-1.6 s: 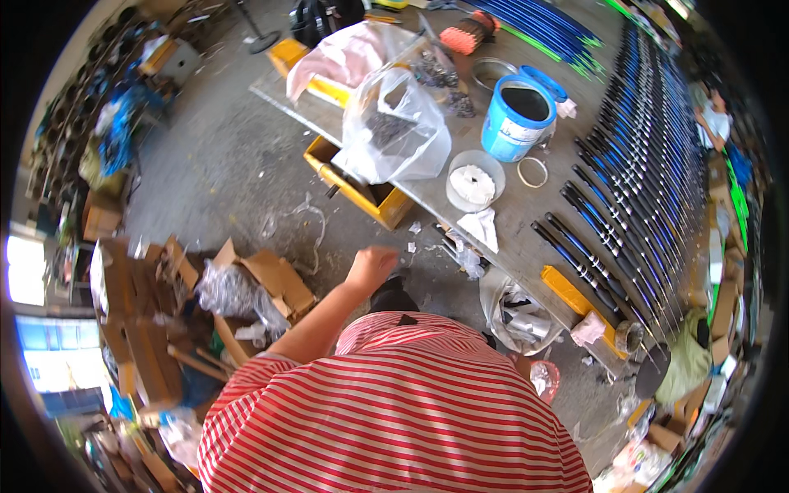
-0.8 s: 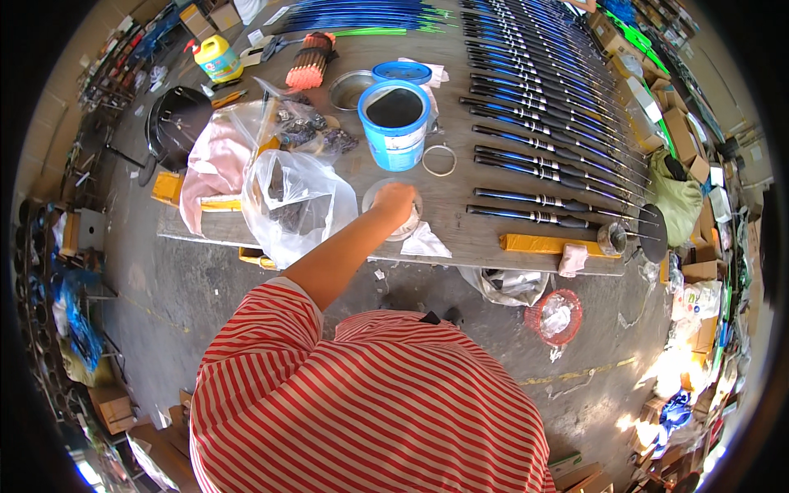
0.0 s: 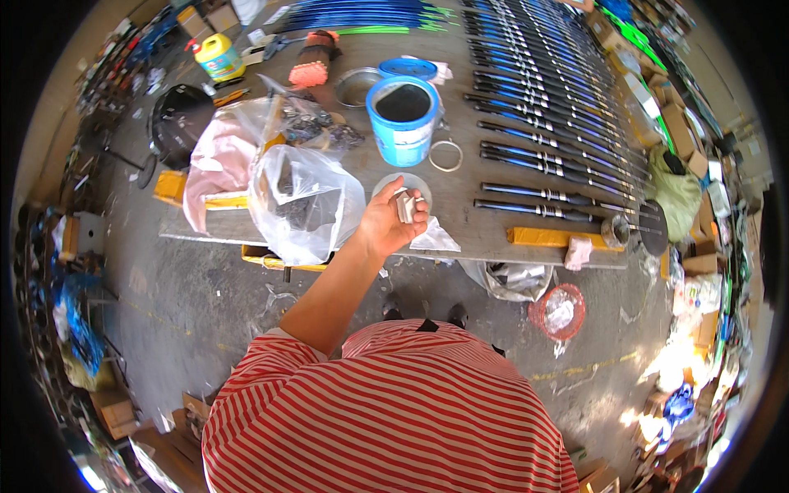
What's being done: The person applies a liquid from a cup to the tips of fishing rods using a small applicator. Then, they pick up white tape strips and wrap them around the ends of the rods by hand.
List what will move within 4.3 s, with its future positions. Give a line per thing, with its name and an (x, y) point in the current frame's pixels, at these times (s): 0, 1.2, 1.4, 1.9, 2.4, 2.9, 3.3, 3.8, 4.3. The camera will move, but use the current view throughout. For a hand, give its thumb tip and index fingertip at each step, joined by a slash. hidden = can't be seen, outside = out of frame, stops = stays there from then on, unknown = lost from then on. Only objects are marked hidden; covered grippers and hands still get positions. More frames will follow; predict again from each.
round dark rolling stool: (652, 229) (652, 229) (652, 229) (652, 229) (652, 229) (652, 229) (652, 229) (652, 229) (647, 214)
left hand: (404, 181)/(417, 195) (512, 332)/(497, 331) (504, 327)/(492, 319) (620, 329)/(610, 329) (594, 360)/(583, 363) (611, 342)/(604, 348) (636, 331)/(630, 340) (638, 332)/(633, 343) (638, 325)/(637, 334)
right hand: (506, 379)/(506, 380) (551, 432)/(548, 432) (584, 422)/(582, 421) (585, 434)/(581, 436) (668, 360)/(667, 362) (673, 296)/(671, 295) (670, 271)/(668, 270) (664, 256)/(663, 243) (645, 241)/(646, 224)

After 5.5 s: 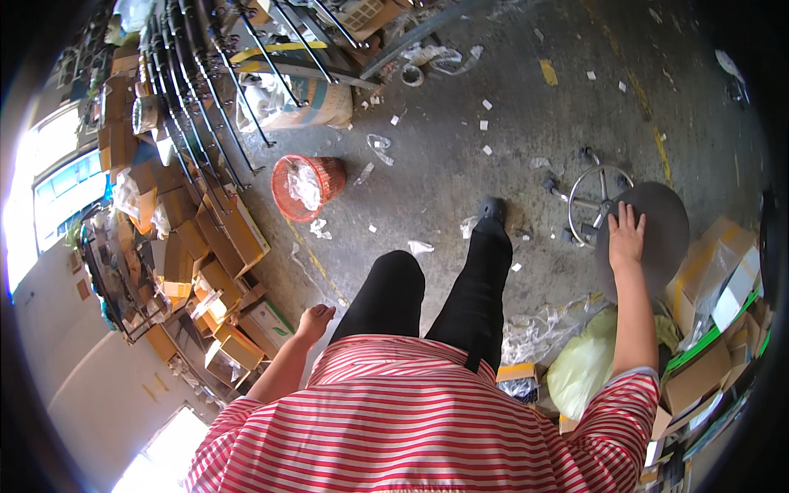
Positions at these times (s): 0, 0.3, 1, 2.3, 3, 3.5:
round dark rolling stool: (639, 239) (639, 236) (543, 261) hidden hidden hidden
left hand: (331, 308)/(329, 317) (325, 311)/(324, 320) (283, 292)/(285, 299) (369, 209)/(365, 211) (367, 203)/(365, 206) (308, 174)/(332, 184)
right hand: (614, 234)/(615, 218) (604, 228)/(606, 222) (495, 277)/(498, 261) (721, 216)/(715, 202) (444, 113)/(458, 101) (353, 261)/(342, 253)

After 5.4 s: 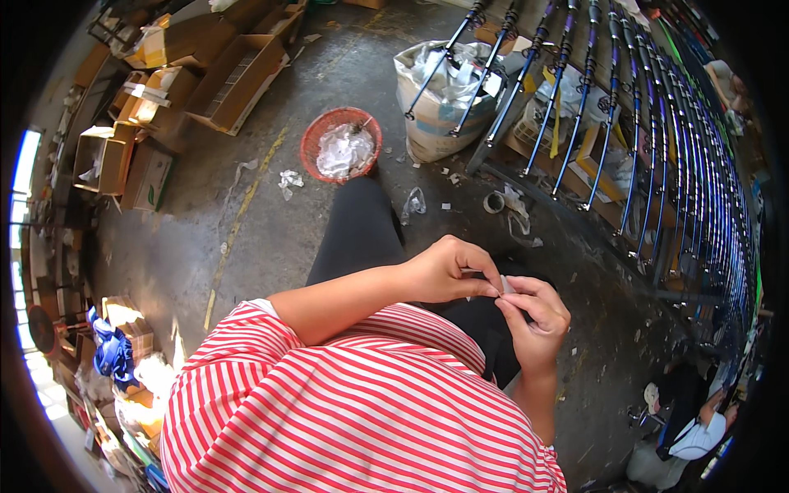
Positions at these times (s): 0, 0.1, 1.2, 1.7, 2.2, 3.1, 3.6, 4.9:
stack of small white paper squares: hidden hidden (417, 102) (407, 126) (407, 127) (409, 128) (412, 128) hidden
small white paper piece: (505, 286) (507, 284) (463, 185) (424, 179) (417, 180) (420, 185) (421, 183) (459, 187)
blue and black fishing rod: (454, 43) (454, 43) (430, 33) (426, 40) (428, 41) (425, 44) (425, 42) (452, 58)
left hand: (495, 294)/(499, 290) (496, 293)/(501, 287) (438, 88)/(457, 94) (427, 119)/(450, 121) (423, 122)/(445, 125) (426, 127)/(441, 130) (435, 127)/(443, 128) (440, 103)/(459, 126)
right hand: (502, 301)/(512, 293) (502, 297)/(511, 289) (450, 201)/(462, 189) (423, 189)/(433, 187) (418, 191)/(426, 183) (418, 196)/(427, 184) (419, 195)/(428, 184) (455, 199)/(465, 194)

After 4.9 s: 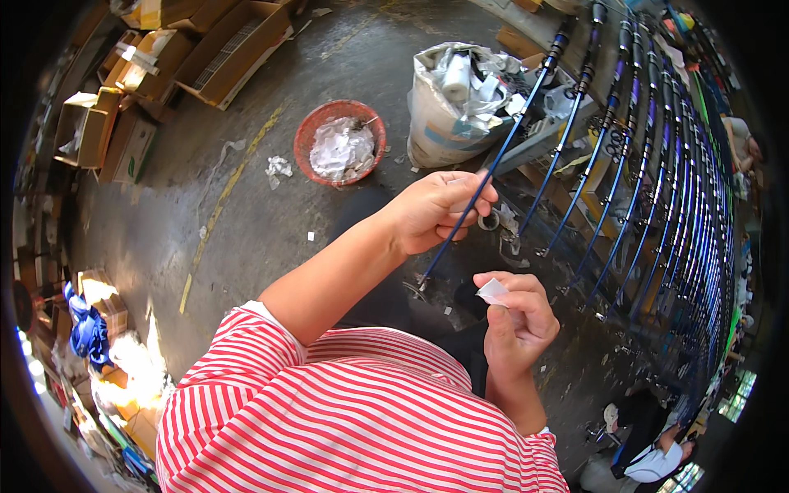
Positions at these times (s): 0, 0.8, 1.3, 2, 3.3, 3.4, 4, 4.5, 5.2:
stack of small white paper squares: hidden (480, 231) (478, 234) (484, 236) (533, 205) (531, 210) (509, 248) stops
small white paper piece: (492, 291) (499, 293) (489, 296) (489, 300) (548, 311) (549, 311) (512, 305) stops
blue and black fishing rod: (519, 121) (512, 153) stops
blue and black fishing rod: (571, 121) (556, 163) (557, 161) (554, 170) (550, 186) stops
blue and black fishing rod: (603, 133) (603, 133) (603, 133) (603, 133) (603, 158) (601, 164) (586, 208) stops
left hand: (484, 166)/(497, 195) (493, 243)/(514, 241) (492, 249)/(513, 245) (498, 255)/(508, 249) (555, 197)/(565, 207) (552, 202)/(562, 211) (523, 259)/(540, 260) (526, 265)/(531, 265) (525, 270)/(530, 265)
right hand: (485, 305)/(496, 300) (492, 308)/(502, 299) (482, 309)/(494, 303) (481, 312)/(493, 307) (539, 324)/(546, 317) (541, 324)/(548, 317) (507, 318)/(517, 314) stops

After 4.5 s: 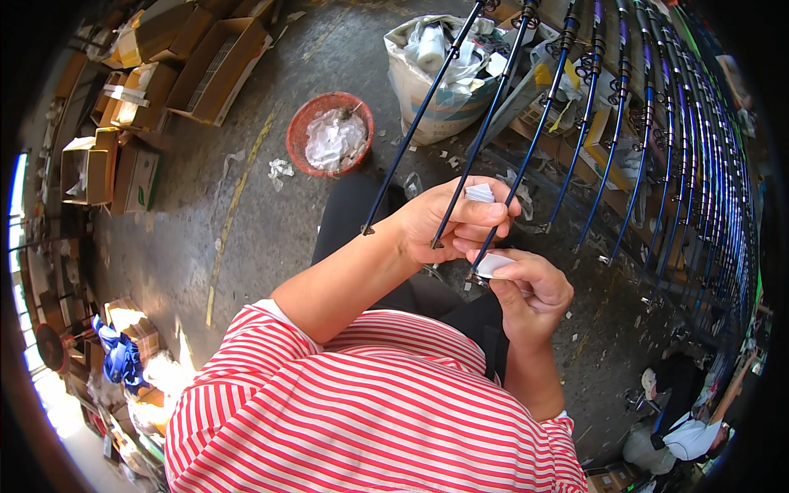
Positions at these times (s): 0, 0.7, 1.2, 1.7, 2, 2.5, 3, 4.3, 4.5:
stack of small white paper squares: (478, 194) (479, 194) (481, 193) (485, 187) (521, 184) (513, 209) (508, 213) (514, 213) (519, 213)
small white paper piece: (493, 265) (492, 263) (492, 265) (497, 257) (552, 274) (535, 275) (521, 284) stops
blue and black fishing rod: (589, 102) (589, 102) (589, 102) (589, 102) (587, 112) (578, 166) stops
left hand: (495, 208)/(508, 209) (494, 213)/(506, 209) (497, 211)/(509, 210) (498, 192)/(505, 204) (541, 158)/(558, 169) (526, 217)/(543, 216) (521, 225)/(542, 223) (527, 230)/(537, 225) (529, 232)/(538, 226)
right hand: (486, 279)/(496, 271) (486, 277)/(497, 271) (485, 278)/(497, 272) (491, 272)/(500, 267) (544, 288)/(550, 282) (530, 290)/(538, 284) (515, 294)/(524, 289) stops

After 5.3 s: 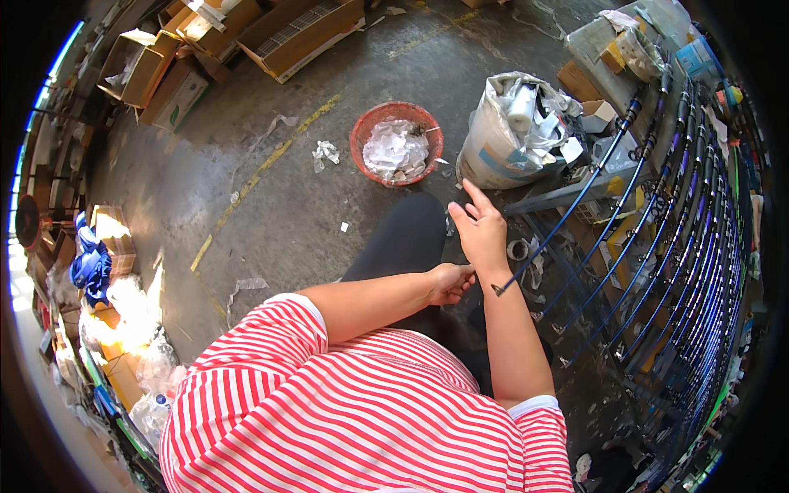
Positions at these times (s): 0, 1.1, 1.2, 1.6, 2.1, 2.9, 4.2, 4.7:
stack of small white paper squares: hidden (529, 318) (535, 326) (564, 372) (563, 361) (562, 345) (588, 327) (590, 327)
small white paper piece: hidden (558, 335) (571, 351) (578, 386) (580, 384) (579, 369) (572, 362) hidden
blue and black fishing rod: (683, 221) (683, 221) (683, 221) (683, 221) (683, 221) (683, 221) (649, 275) (648, 278)
left hand: (474, 264)/(471, 280) (543, 301)/(543, 316) (558, 315)/(555, 329) (578, 387)/(577, 380) (570, 392)/(571, 389) (581, 353)/(581, 343) (599, 316)/(612, 319) (602, 319)/(609, 321)
right hand: (460, 212)/(469, 194) (557, 340)/(556, 336) (575, 354)/(573, 347) (576, 390)/(579, 386) (573, 393)/(583, 390) (575, 375)/(583, 377) (565, 375)/(577, 369) unknown

